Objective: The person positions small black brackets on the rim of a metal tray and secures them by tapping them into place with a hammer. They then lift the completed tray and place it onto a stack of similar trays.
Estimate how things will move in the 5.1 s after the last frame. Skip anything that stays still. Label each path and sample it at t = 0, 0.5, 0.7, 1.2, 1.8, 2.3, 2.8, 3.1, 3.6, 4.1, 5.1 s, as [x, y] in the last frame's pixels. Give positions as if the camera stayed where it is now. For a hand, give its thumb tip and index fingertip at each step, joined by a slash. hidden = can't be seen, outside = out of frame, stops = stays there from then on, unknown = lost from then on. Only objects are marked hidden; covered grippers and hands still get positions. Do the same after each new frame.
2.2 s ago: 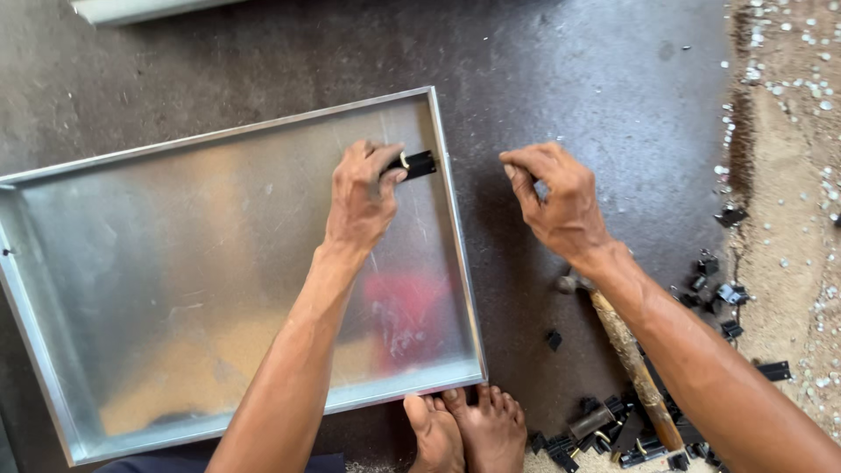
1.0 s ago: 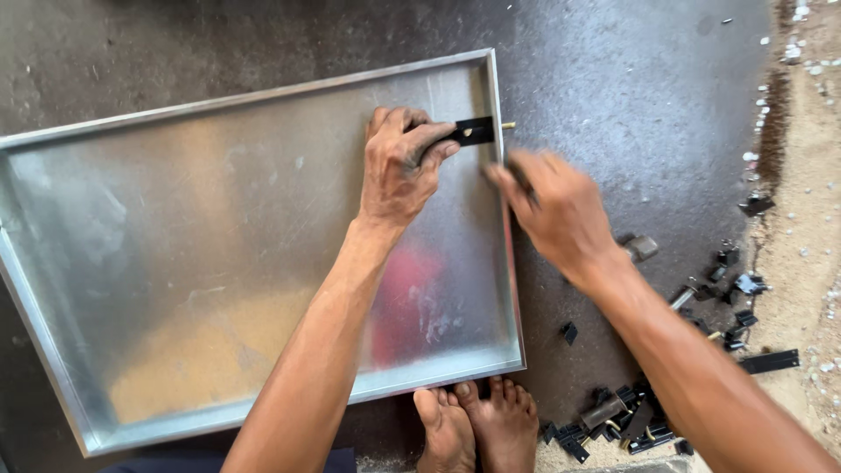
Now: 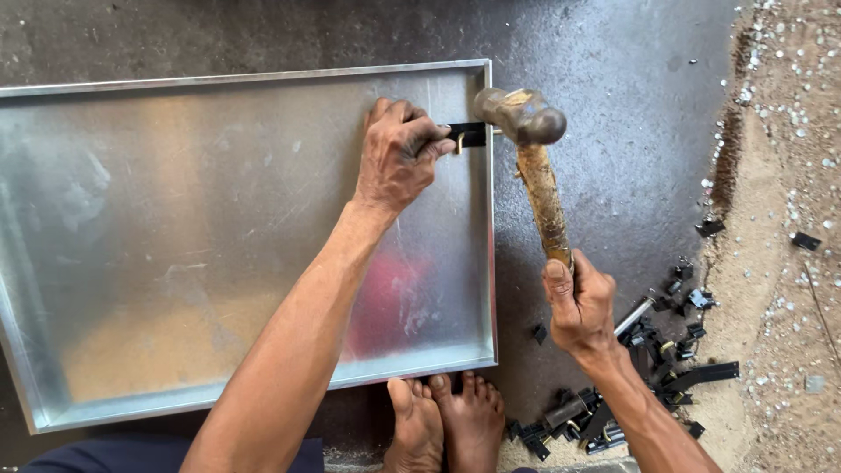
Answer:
ball-peen hammer with wooden handle: [543, 197] [526, 185] [652, 209] [779, 275] [613, 253] outside [566, 182] [675, 247] [672, 304] [533, 301] [608, 150]
black latch bracket with brass bolt: [464, 135] [461, 141] [491, 137] stops
thin steel punch rod: [633, 315] [633, 315] [609, 282] [547, 194] [469, 84] [495, 86] [470, 83] [493, 174] [521, 287] stops
thick cylindrical steel punch: [566, 411] [566, 411] [566, 411] [566, 411] [566, 411] [566, 411] [566, 411] [566, 411] [590, 384] [470, 77] [491, 79]
left hand: [454, 147]/[445, 135] [451, 146]/[442, 140] [454, 156]/[448, 122] [630, 317]/[632, 316] [477, 83]/[480, 68] [490, 98]/[495, 78] [483, 96]/[487, 73] [514, 205]/[551, 184] [593, 398]/[597, 379] [464, 92]/[471, 59] [484, 87]/[491, 68]
right hand: [551, 265]/[548, 280] [547, 242]/[548, 276] [649, 291]/[633, 315] [740, 342]/[699, 358] [619, 310]/[604, 339] [744, 293]/[692, 308] [597, 266]/[595, 295] [690, 333]/[670, 363] [683, 368]/[662, 398] [557, 365]/[562, 369] [591, 234]/[585, 244]

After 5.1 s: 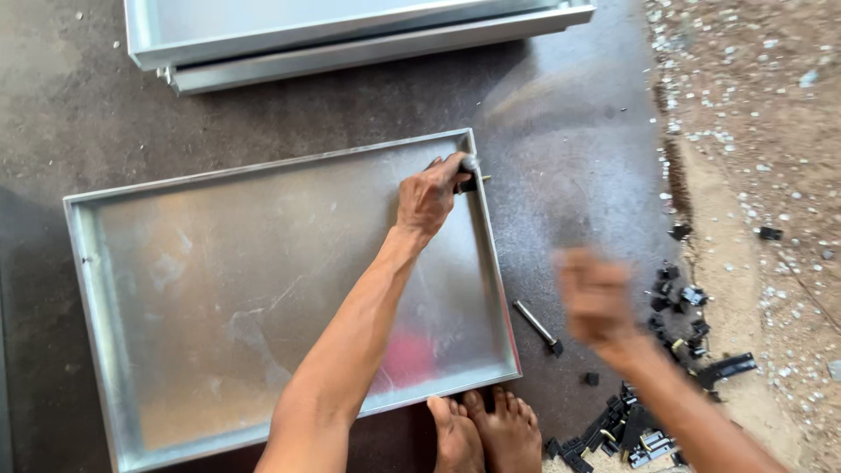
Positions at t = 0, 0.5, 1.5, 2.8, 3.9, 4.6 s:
ball-peen hammer with wooden handle: [565, 197] [605, 321] [605, 321] [596, 274] [543, 247] [526, 252]
shallow metal tray: [296, 300] [296, 300] [294, 316] [305, 296] stops
black latch bracket with brass bolt: [467, 183] [460, 180] [450, 191] [450, 191] [467, 191] [468, 189]
thick cylindrical steel punch: [465, 164] [610, 392] stops
left hand: [460, 169]/[462, 156] [468, 198]/[462, 171] [399, 435]/[391, 427] [402, 206]/[392, 184] [451, 193]/[416, 144] [448, 192]/[418, 113]
right hand: [565, 257]/[566, 269] [561, 332]/[569, 308] [595, 248]/[597, 245] [610, 343]/[606, 329] [554, 300]/[555, 321] [555, 301]/[559, 333]

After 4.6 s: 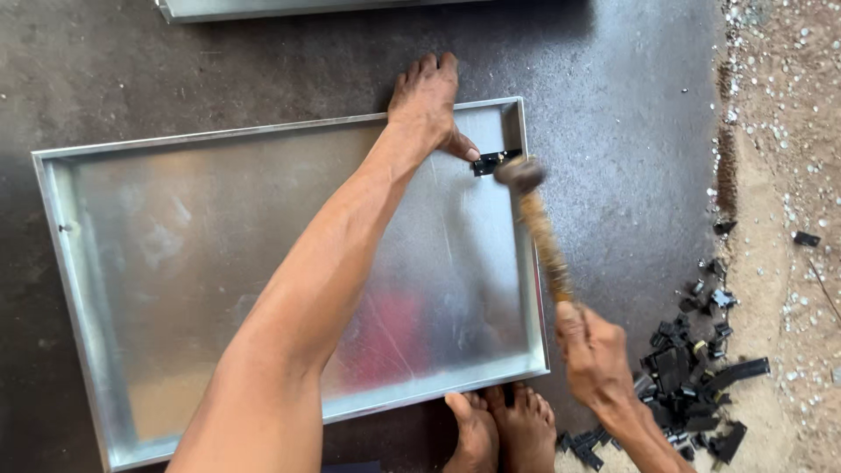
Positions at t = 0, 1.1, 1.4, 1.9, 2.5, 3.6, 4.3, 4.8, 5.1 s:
ball-peen hammer with wooden handle: [544, 243] [539, 247] [612, 277] [600, 314] stops
shallow metal tray: [302, 276] [302, 276] [302, 276] [273, 348] [243, 333] hidden hidden hidden hidden
black latch bracket with brass bolt: [493, 163] [508, 151] [507, 124] [458, 171] hidden hidden hidden hidden hidden
black latch bracket with brass bolt: hidden hidden hidden hidden hidden hidden [452, 284] [453, 255] [454, 252]
left hand: [466, 162]/[444, 61] [481, 148]/[456, 28] [506, 122]/[470, 94] [399, 415]/[388, 399] outside [516, 352]/[507, 336] [416, 265]/[416, 233] [426, 250]/[430, 236] [430, 251]/[427, 231]
right hand: [571, 303]/[567, 334] [560, 302]/[556, 326] [623, 332]/[624, 336] [569, 350]/[580, 334] [558, 402]/[566, 384] [663, 380]/[671, 368] [714, 271]/[718, 271] [512, 244]/[507, 238] [485, 229]/[482, 204]

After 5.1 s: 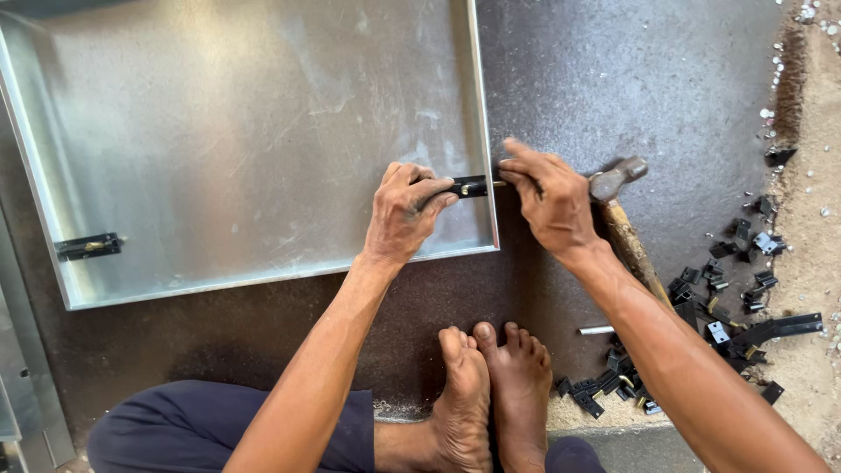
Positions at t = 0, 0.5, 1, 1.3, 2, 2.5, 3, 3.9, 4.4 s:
ball-peen hammer with wooden handle: [633, 256] [633, 256] [646, 266] [606, 246] [553, 226] [737, 294] [636, 285] [783, 322] [705, 319]
black latch bracket with brass bolt: [467, 187] [470, 192] [501, 209] [485, 223] [475, 223] [515, 237] stops
thin steel punch rod: [597, 330] [597, 330] [597, 330] [597, 330] [614, 340] [630, 349] [519, 206] [728, 392] [728, 392]
left hand: [453, 200]/[450, 179] [467, 200]/[462, 182] [496, 203]/[475, 188] [486, 203]/[474, 192] [480, 195]/[477, 192] [581, 341]/[605, 328] [509, 178]/[514, 161] [653, 353]/[633, 335] [538, 213]/[531, 179]
right hand: [509, 174]/[505, 147] [497, 208]/[509, 197] [652, 311]/[690, 301] [616, 322]/[609, 324] [576, 288]/[579, 316] [716, 359]/[693, 386] [647, 347]/[639, 377] [748, 373]/[719, 403] [696, 369]/[678, 397]

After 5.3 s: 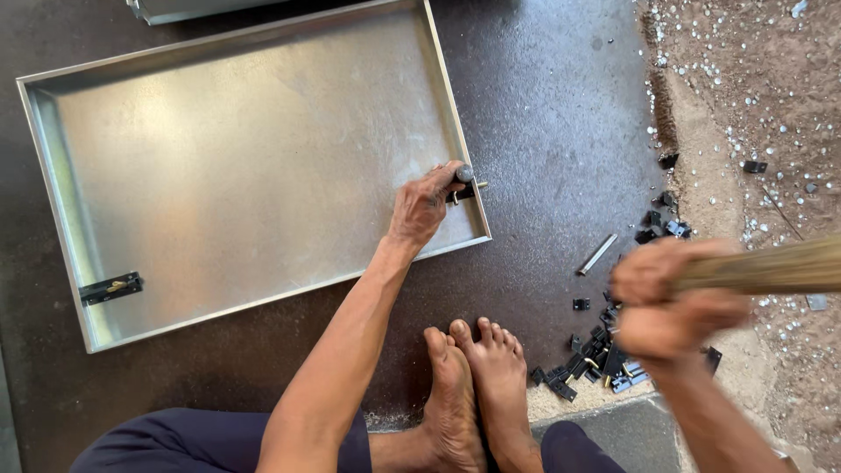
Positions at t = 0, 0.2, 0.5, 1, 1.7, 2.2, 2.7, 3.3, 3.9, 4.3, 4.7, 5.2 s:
ball-peen hammer with wooden handle: [769, 269] [524, 231] [756, 259] [611, 294] [586, 257] [586, 257] [586, 292] [510, 251] [519, 246] [542, 242] [632, 203] [711, 257]
shallow metal tray: [256, 171] [256, 171] [256, 171] [256, 171] [262, 182] [265, 151] [267, 181] [265, 198] [274, 192] [259, 194] stops
thick cylindrical steel punch: [463, 175] [459, 170] [467, 171] [544, 285] [544, 285] hidden hidden hidden hidden hidden hidden hidden
left hand: [453, 180]/[462, 165] [451, 178]/[460, 162] [451, 177]/[461, 164] [463, 210]/[461, 194] [429, 274]/[409, 273] [441, 207]/[419, 205] [434, 263]/[426, 255] [435, 263]/[428, 256] [439, 263]/[433, 256] [432, 175]/[427, 177] [440, 188]/[425, 179] [437, 182]/[428, 172]
right hand: [656, 293]/[638, 291] [553, 280]/[560, 305] [593, 263]/[585, 279] [621, 332]/[625, 336] [563, 244]/[564, 238] [459, 204]/[460, 196] [595, 327]/[620, 317] [529, 304]/[532, 320] [538, 304]/[541, 327] [547, 309]/[546, 328] [594, 297]/[573, 305] [632, 280]/[592, 282]

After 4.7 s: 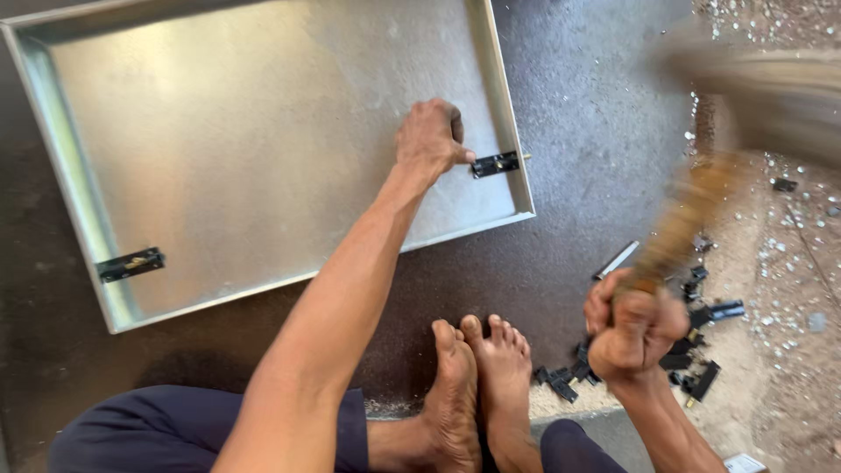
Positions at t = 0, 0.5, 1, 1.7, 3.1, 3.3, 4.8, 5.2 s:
ball-peen hammer with wooden handle: [690, 210] [766, 283] [591, 213] [509, 303] stops
shallow metal tray: [276, 145] [276, 145] [276, 145] [339, 218] hidden hidden hidden hidden
black latch bracket with brass bolt: hidden hidden hidden hidden hidden hidden [353, 310] [353, 200]
left hand: [468, 160]/[454, 147] [466, 153]/[458, 140] [488, 140]/[459, 120] [296, 327]/[290, 315] outside outside [376, 325]/[373, 303] [357, 220]/[355, 195]
right hand: [626, 304]/[597, 307] [671, 293]/[625, 288] [596, 258]/[611, 278] [392, 245]/[393, 211] [58, 113]/[89, 95] [319, 153]/[334, 126] [558, 337]/[569, 327] [566, 232]/[570, 222]

